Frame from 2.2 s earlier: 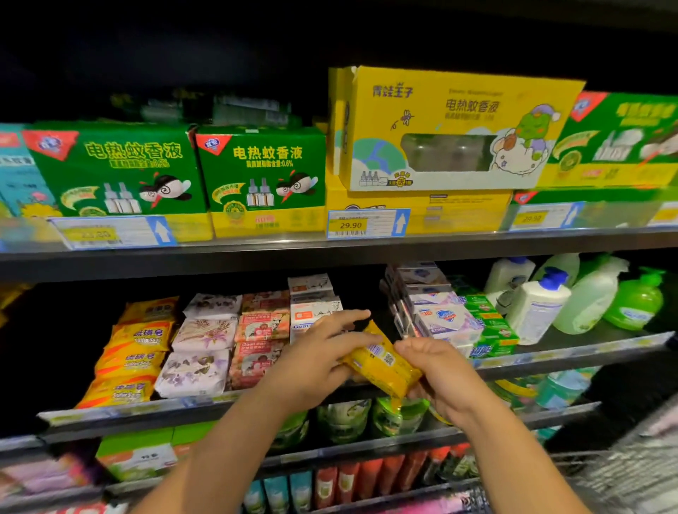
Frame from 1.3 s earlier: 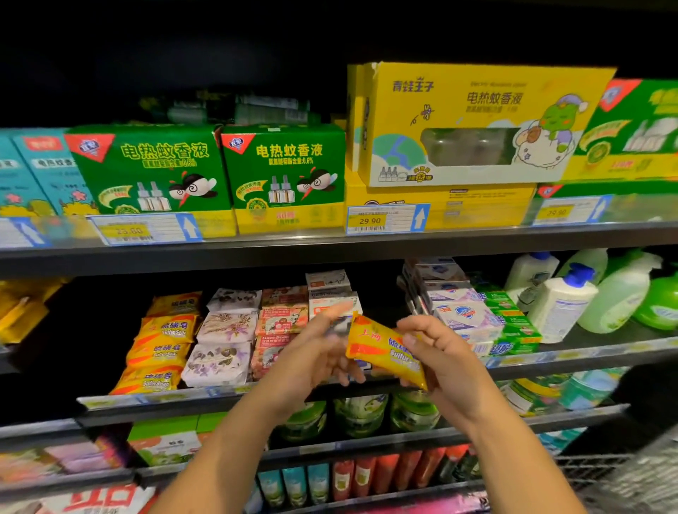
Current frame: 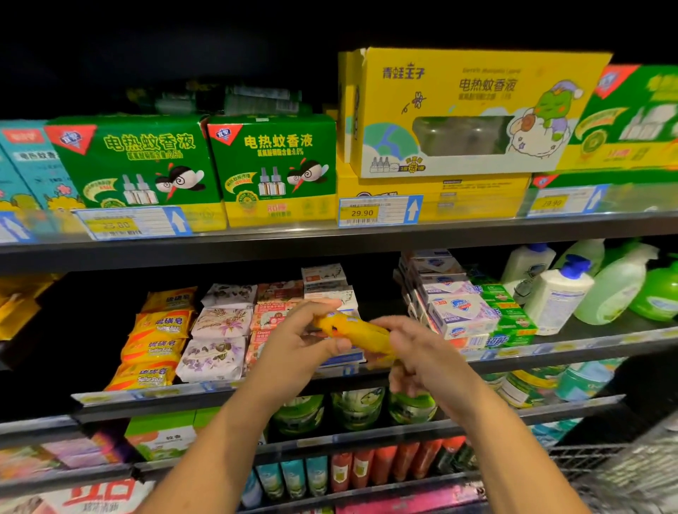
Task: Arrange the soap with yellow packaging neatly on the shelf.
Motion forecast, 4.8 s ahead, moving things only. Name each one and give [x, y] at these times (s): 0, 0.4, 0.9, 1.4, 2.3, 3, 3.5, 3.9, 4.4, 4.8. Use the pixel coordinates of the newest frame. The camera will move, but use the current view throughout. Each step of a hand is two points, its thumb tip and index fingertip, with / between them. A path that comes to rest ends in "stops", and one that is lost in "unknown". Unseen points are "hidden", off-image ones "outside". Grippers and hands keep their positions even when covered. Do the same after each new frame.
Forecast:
yellow sulfur soap packet: [358, 334] [378, 334] [375, 347] [377, 350] [361, 322] [171, 326] [150, 352] stops
left hand: [356, 341]/[345, 314] [389, 345]/[378, 321] [375, 370]/[368, 340] [367, 325]/[360, 337] [358, 345]/[342, 286] [183, 349]/[168, 323] [147, 369]/[147, 332] [157, 368]/[151, 338] [243, 335]/[238, 335] [346, 314]/[335, 311]
right hand: [383, 332]/[369, 323] [353, 370]/[346, 346] [374, 364]/[376, 334] [388, 330]/[381, 341] [373, 310]/[369, 307] [233, 323]/[233, 310] [205, 340]/[218, 310] [206, 340]/[217, 309] [289, 305]/[294, 299] [396, 346]/[400, 346]

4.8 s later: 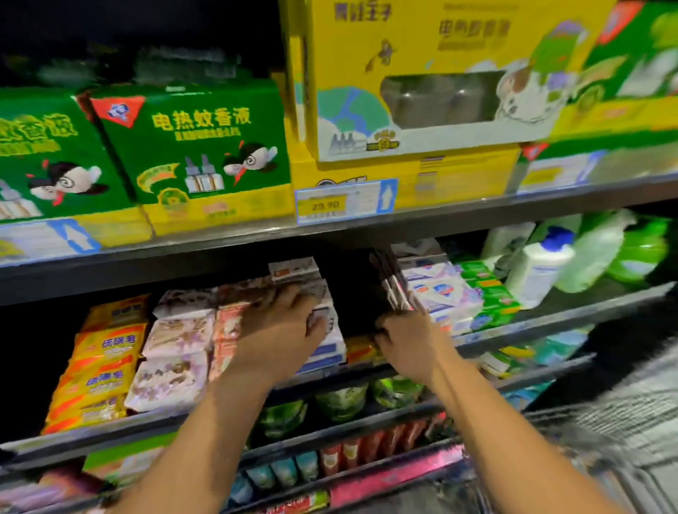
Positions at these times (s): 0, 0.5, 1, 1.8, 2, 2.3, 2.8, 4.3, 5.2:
yellow sulfur soap packet: [360, 350] [360, 350] [356, 348] [359, 334] [363, 335] [347, 336] [321, 328] [332, 339] [346, 346]
left hand: [319, 316]/[308, 311] [331, 311]/[325, 294] [332, 312]/[325, 294] [330, 311]/[323, 295] [336, 306]/[332, 287] [344, 356]/[359, 313] [326, 318]/[316, 278] [349, 332]/[338, 314] [345, 343]/[342, 327]
right hand: [377, 342]/[382, 340] [382, 343]/[379, 319] [371, 347]/[379, 318] [371, 334]/[393, 295] [385, 326]/[400, 300] [371, 325]/[381, 313] [364, 327]/[359, 312] [345, 365]/[345, 344] [370, 343]/[379, 318]

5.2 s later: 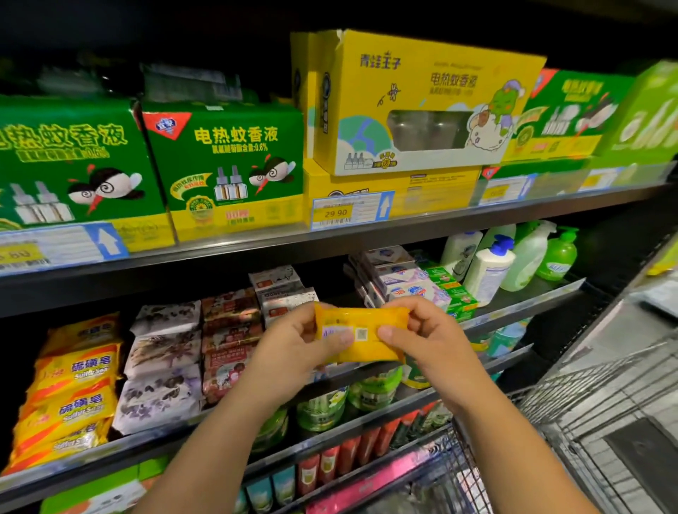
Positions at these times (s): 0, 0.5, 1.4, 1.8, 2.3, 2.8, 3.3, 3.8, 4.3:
yellow sulfur soap packet: [66, 411] [66, 411] [66, 411] [66, 411] [77, 407] [40, 415] [60, 358] [313, 267] [341, 300]
yellow sulfur soap packet: [361, 334] [375, 329] [345, 353] [350, 347] stops
yellow sulfur soap packet: [78, 367] [78, 367] [78, 367] [78, 367] [74, 368] [68, 366] [143, 308] [346, 303] [343, 331]
left hand: [352, 335]/[346, 322] [349, 334]/[365, 319] [308, 329]/[306, 300] [212, 347]/[210, 344] [88, 433]/[66, 378] [49, 437]/[14, 422] [81, 374]/[40, 366] [306, 263]/[291, 248] [344, 305]/[333, 295]
right hand: [375, 333]/[379, 312] [385, 336]/[381, 318] [352, 339]/[340, 332] [282, 300]/[276, 304] [88, 358]/[71, 357] [83, 392]/[73, 357] [138, 321]/[153, 284] [361, 308]/[368, 291] [357, 329]/[358, 336]

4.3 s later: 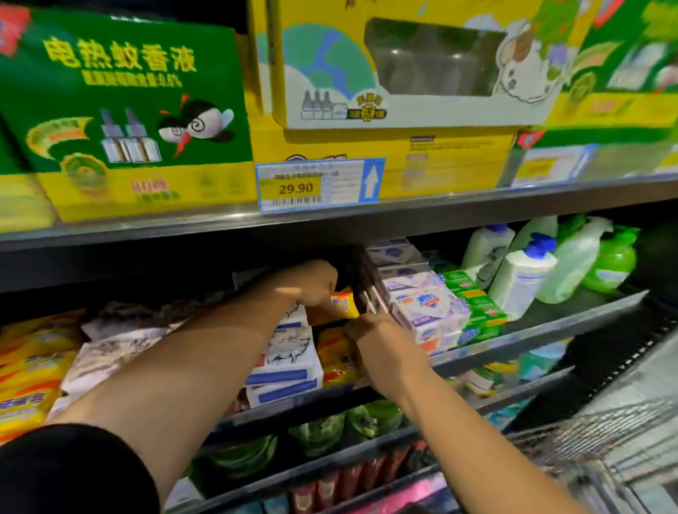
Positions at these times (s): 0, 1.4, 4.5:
left hand: [339, 313]/[327, 300] [126, 333]/[132, 318] [318, 287]/[315, 289]
right hand: [351, 344]/[354, 352] [194, 297]/[220, 294] [357, 335]/[347, 320]

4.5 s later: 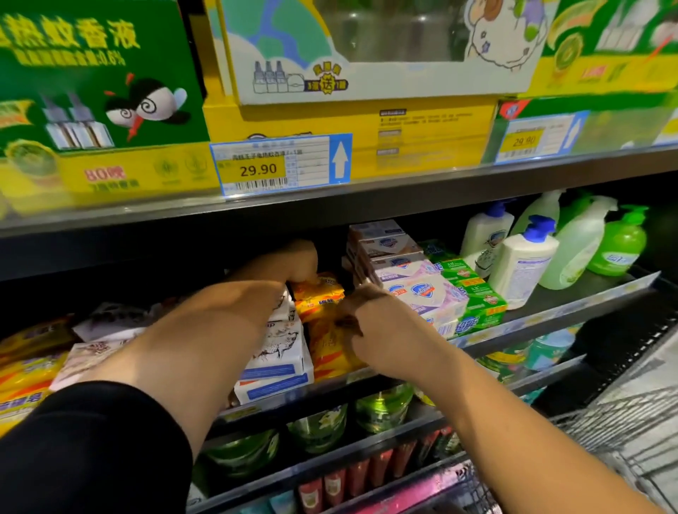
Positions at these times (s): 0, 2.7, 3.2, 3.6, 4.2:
left hand: [312, 282]/[309, 283] [332, 279]/[334, 262] [323, 291]/[326, 290] [277, 275]/[282, 269] outside
right hand: [348, 327]/[339, 313] [361, 323]/[347, 306] [349, 323]/[342, 326] [303, 264]/[309, 271] [55, 332]/[62, 321]

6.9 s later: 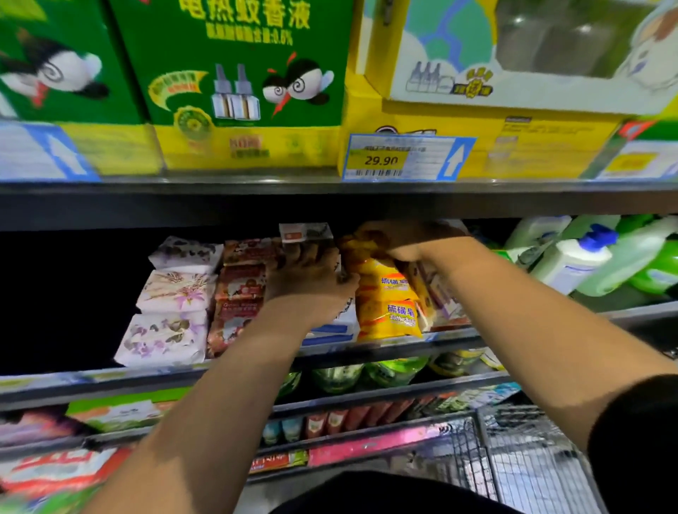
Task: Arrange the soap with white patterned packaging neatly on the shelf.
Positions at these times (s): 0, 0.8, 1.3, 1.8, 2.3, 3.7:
white and purple soap box: hidden [472, 296] [500, 298] [499, 317] [512, 314] [392, 279]
left hand: [358, 272]/[337, 246] [470, 323]/[451, 269] [490, 282]/[471, 282] [483, 345]/[495, 299] [568, 333]/[529, 292] [395, 301]/[376, 254]
right hand: [380, 248]/[376, 234] [483, 319]/[480, 285] [530, 324]/[535, 285] [538, 300]/[523, 297] [496, 357]/[502, 324] [432, 253]/[417, 279]

